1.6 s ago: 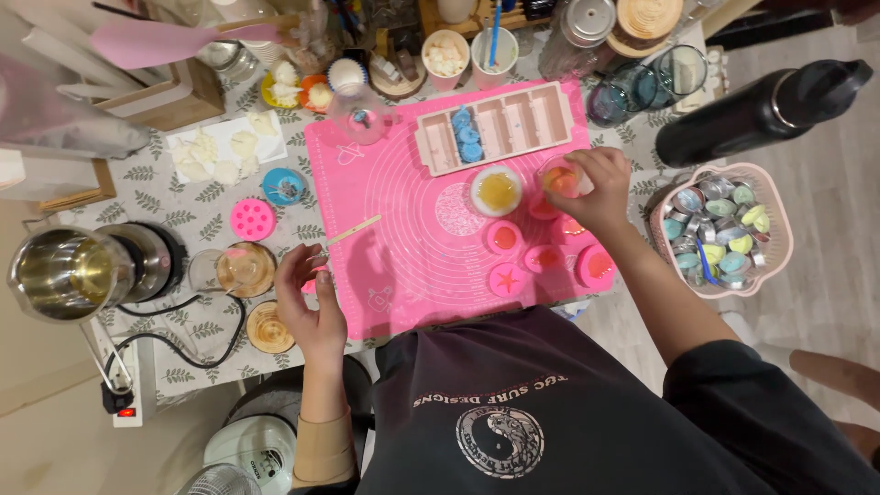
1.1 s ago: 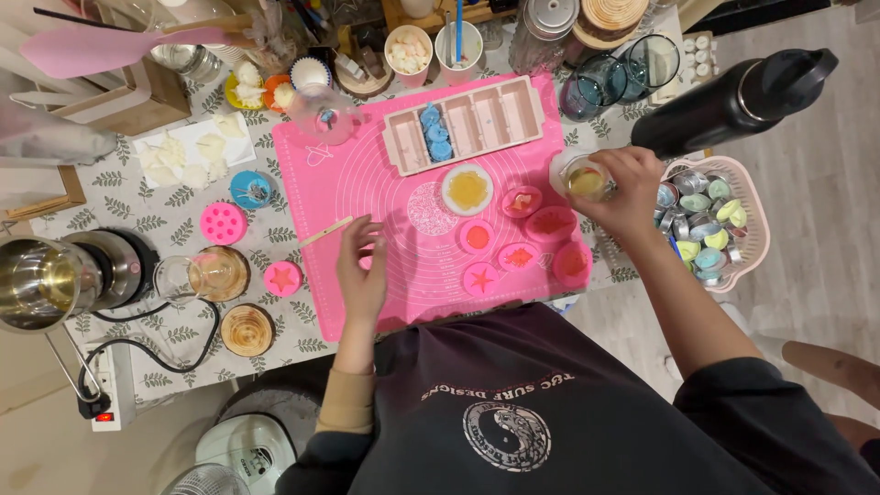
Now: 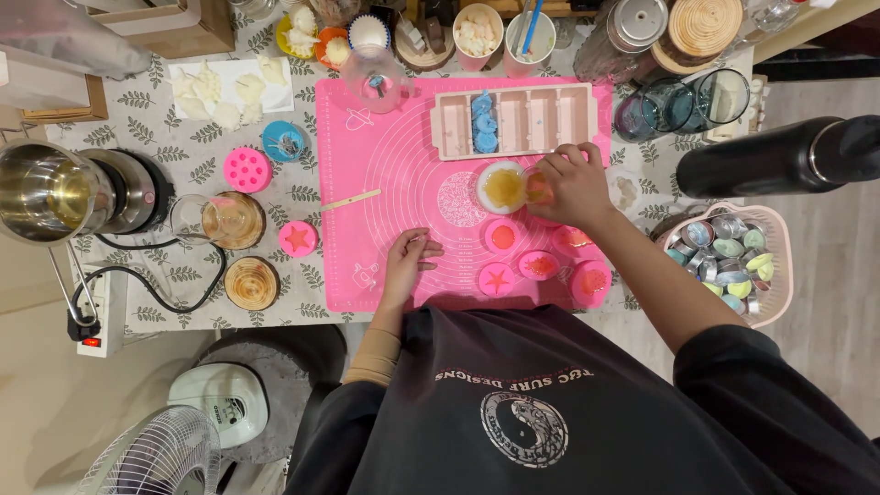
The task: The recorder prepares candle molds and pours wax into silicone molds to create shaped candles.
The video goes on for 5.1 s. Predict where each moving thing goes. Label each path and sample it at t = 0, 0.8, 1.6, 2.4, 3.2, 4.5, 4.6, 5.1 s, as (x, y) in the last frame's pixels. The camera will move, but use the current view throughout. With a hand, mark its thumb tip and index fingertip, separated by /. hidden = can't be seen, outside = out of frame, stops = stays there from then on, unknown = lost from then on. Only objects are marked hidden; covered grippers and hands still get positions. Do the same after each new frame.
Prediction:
small clear glass beaker: (533, 188) (532, 185) (531, 187) (532, 185) (532, 185) (684, 190) (686, 187) (668, 185)
right hand: (533, 204)/(540, 169) (529, 206)/(532, 174) (531, 206)/(533, 174) (527, 206)/(536, 168) (530, 207)/(537, 168) (662, 201)/(696, 169) (663, 199)/(696, 167) (656, 206)/(682, 163)

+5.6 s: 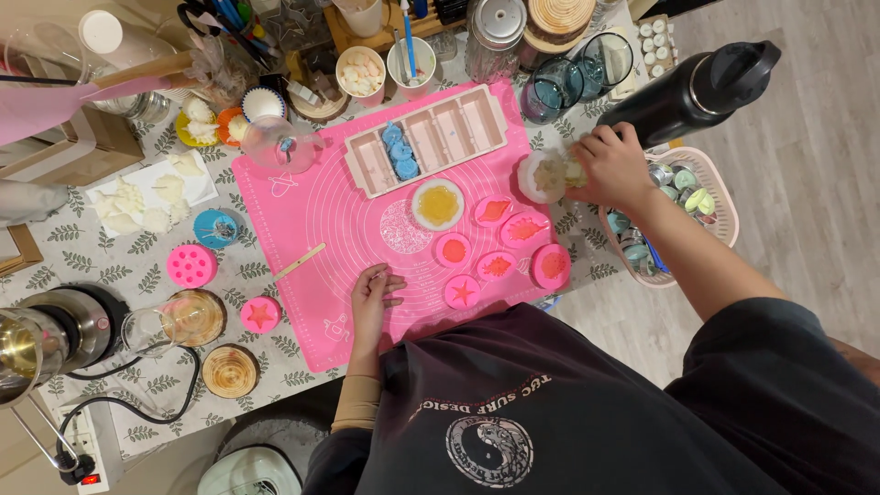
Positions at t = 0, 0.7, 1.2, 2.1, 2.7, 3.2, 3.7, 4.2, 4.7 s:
small clear glass beaker: (572, 170) (565, 171) (562, 172) (545, 172) (554, 169) (576, 164) (513, 214) (254, 409) (220, 423)
left hand: (382, 274)/(386, 266) (379, 274)/(384, 265) (380, 273)/(385, 264) (380, 272)/(385, 263) (379, 271)/(385, 263) (375, 274)/(382, 262) (263, 344)/(269, 321) outside/(64, 465) (111, 429)/(125, 415)
right hand: (570, 191)/(576, 148) (566, 195)/(573, 154) (571, 195)/(576, 154) (563, 180)/(561, 162) (569, 189)/(568, 153) (575, 185)/(575, 149) (514, 219)/(521, 178) (296, 387)/(275, 354) (269, 415)/(247, 377)

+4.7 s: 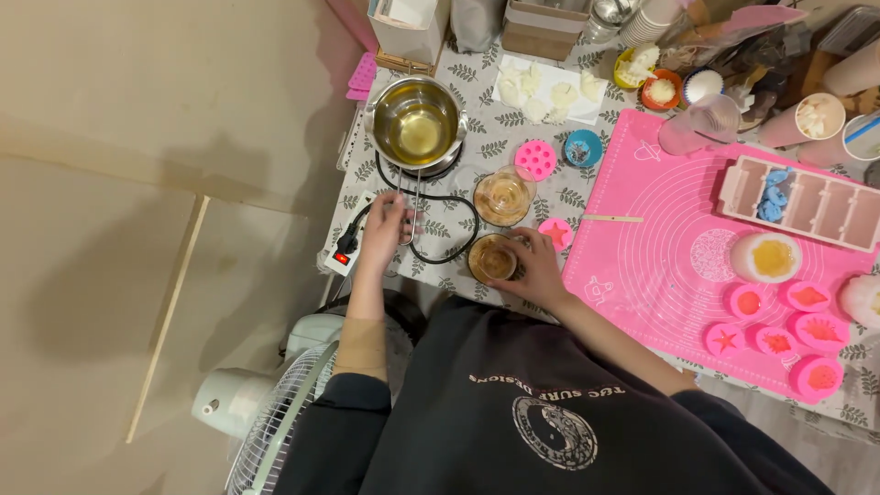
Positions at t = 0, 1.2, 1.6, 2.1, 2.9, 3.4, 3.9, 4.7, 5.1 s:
steel melting pot with wire handle: (415, 124) (393, 145) (403, 195) (441, 228) (460, 233) (464, 235) stops
left hand: (399, 199)/(401, 198) (399, 216)/(402, 238) (410, 269)/(413, 293) (448, 298)/(451, 320) (458, 302)/(452, 318) stops
right hand: (490, 285)/(501, 245) (530, 312)/(549, 264) (566, 298)/(562, 286) (618, 279)/(604, 312) (619, 278)/(600, 303) (618, 278)/(598, 300) (575, 293)/(582, 247) (551, 325)/(566, 249) (613, 255)/(598, 253)

